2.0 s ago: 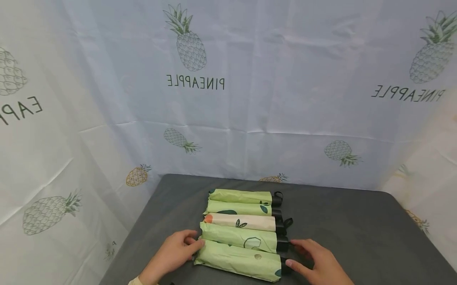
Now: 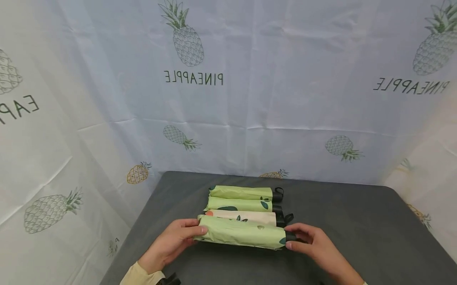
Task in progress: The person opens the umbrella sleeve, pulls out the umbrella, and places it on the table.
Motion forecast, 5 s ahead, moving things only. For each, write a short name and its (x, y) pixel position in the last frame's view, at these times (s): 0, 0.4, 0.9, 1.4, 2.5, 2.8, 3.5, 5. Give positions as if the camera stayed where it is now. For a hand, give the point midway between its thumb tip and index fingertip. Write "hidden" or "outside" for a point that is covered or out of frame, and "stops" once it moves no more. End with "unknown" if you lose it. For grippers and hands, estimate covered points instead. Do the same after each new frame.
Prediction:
green umbrella sleeve with leaf and dot print: (241, 233) (245, 214) (248, 204) (248, 205) (249, 205) (248, 205) (247, 204) (240, 202)
black folded umbrella with yellow-orange tip: (290, 237) (292, 216) (293, 206) (293, 209) (294, 209) (296, 209) (298, 208) (304, 206)
left hand: (207, 230) (210, 211) (215, 201) (216, 198) (216, 197) (215, 194) (215, 197) (209, 195)
right hand: (287, 238) (288, 215) (289, 206) (289, 205) (293, 205) (294, 203) (299, 202) (321, 201)

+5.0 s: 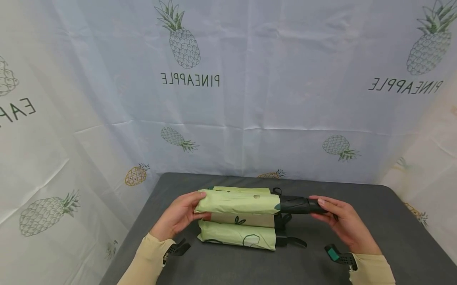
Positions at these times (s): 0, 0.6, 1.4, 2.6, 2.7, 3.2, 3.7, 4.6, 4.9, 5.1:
green umbrella sleeve with leaf and dot print: (238, 203) (236, 203) (234, 202) (240, 244) (239, 248) (239, 261) stops
black folded umbrella with yellow-orange tip: (301, 206) (303, 208) (311, 210) (327, 200) stops
left hand: (207, 196) (206, 196) (205, 195) (210, 227) (210, 232) (208, 252) (200, 247) (203, 241) stops
right hand: (318, 201) (323, 202) (344, 208) (367, 207) (365, 207) (357, 209) (352, 203) (283, 242) (282, 242) (284, 238)

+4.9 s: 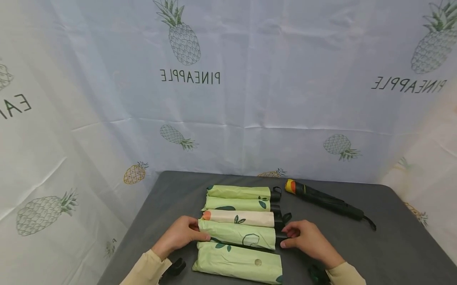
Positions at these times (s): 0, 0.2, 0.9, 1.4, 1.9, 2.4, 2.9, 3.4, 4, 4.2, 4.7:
green umbrella sleeve with white fruit print: (237, 234) (237, 233) (247, 207) (249, 206) (251, 203) (251, 203) (251, 203) (248, 203) (245, 202) stops
black folded umbrella with pink tip: (281, 239) (282, 237) (289, 208) (289, 208) (291, 207) (294, 206) (297, 205) (298, 203) (299, 202) stops
left hand: (204, 241) (204, 238) (214, 202) (217, 199) (217, 199) (216, 197) (216, 196) (214, 194) (210, 192) stops
right hand: (282, 242) (284, 238) (287, 205) (288, 203) (291, 201) (294, 201) (299, 199) (304, 198) (311, 196) (313, 196) (319, 195)

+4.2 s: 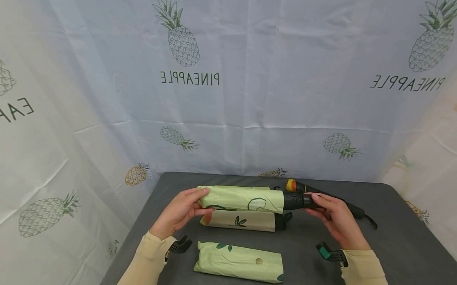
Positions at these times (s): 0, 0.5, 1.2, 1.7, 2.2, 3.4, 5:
green umbrella sleeve with white fruit print: (241, 199) (240, 198) (240, 198) (239, 198) (239, 198) (235, 196) (227, 206)
left hand: (210, 192) (208, 192) (208, 192) (206, 193) (207, 193) (202, 190) (194, 202)
right hand: (313, 195) (318, 194) (322, 194) (324, 194) (325, 194) (335, 194) unknown

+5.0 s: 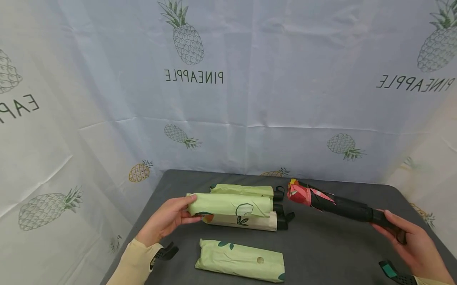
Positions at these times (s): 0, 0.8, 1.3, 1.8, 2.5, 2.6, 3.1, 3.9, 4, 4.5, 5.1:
green umbrella sleeve with white fruit print: (230, 205) (242, 237) stops
cream umbrella sleeve with orange fruit print: (241, 222) (241, 222) (241, 222) (241, 222) (240, 217) (240, 218) (241, 219) (242, 208) (241, 205) (244, 197) (244, 200)
black folded umbrella with yellow stripe: (282, 222) (282, 222) (282, 222) (282, 222) (281, 220) (281, 220) (282, 223) (285, 213) (285, 209) (290, 202) (290, 204)
left hand: (197, 201) (213, 230) (216, 233) (204, 211) (209, 217) (209, 219) (208, 221) (209, 208) (208, 205) (217, 196) (217, 197)

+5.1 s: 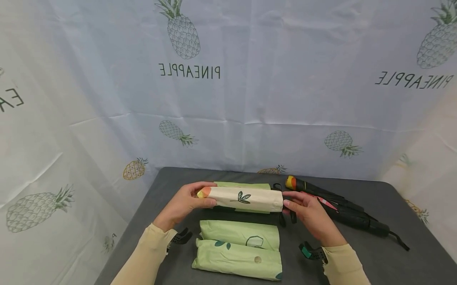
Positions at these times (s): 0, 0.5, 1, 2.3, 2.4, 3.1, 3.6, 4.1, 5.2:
cream umbrella sleeve with orange fruit print: (241, 199) (241, 197) (242, 198) (236, 194) (236, 194) (233, 192) (231, 190) (229, 189) (225, 186)
black folded umbrella with yellow stripe: (288, 202) (288, 201) (292, 202) (295, 198) (296, 198) (299, 197) (302, 195) (302, 195) (305, 193)
left hand: (214, 195) (214, 194) (214, 194) (209, 191) (209, 191) (206, 189) (204, 188) (202, 186) (197, 184)
right hand: (285, 199) (286, 197) (288, 196) (304, 191) (306, 191) (318, 189) (324, 189) (329, 190) (340, 190)

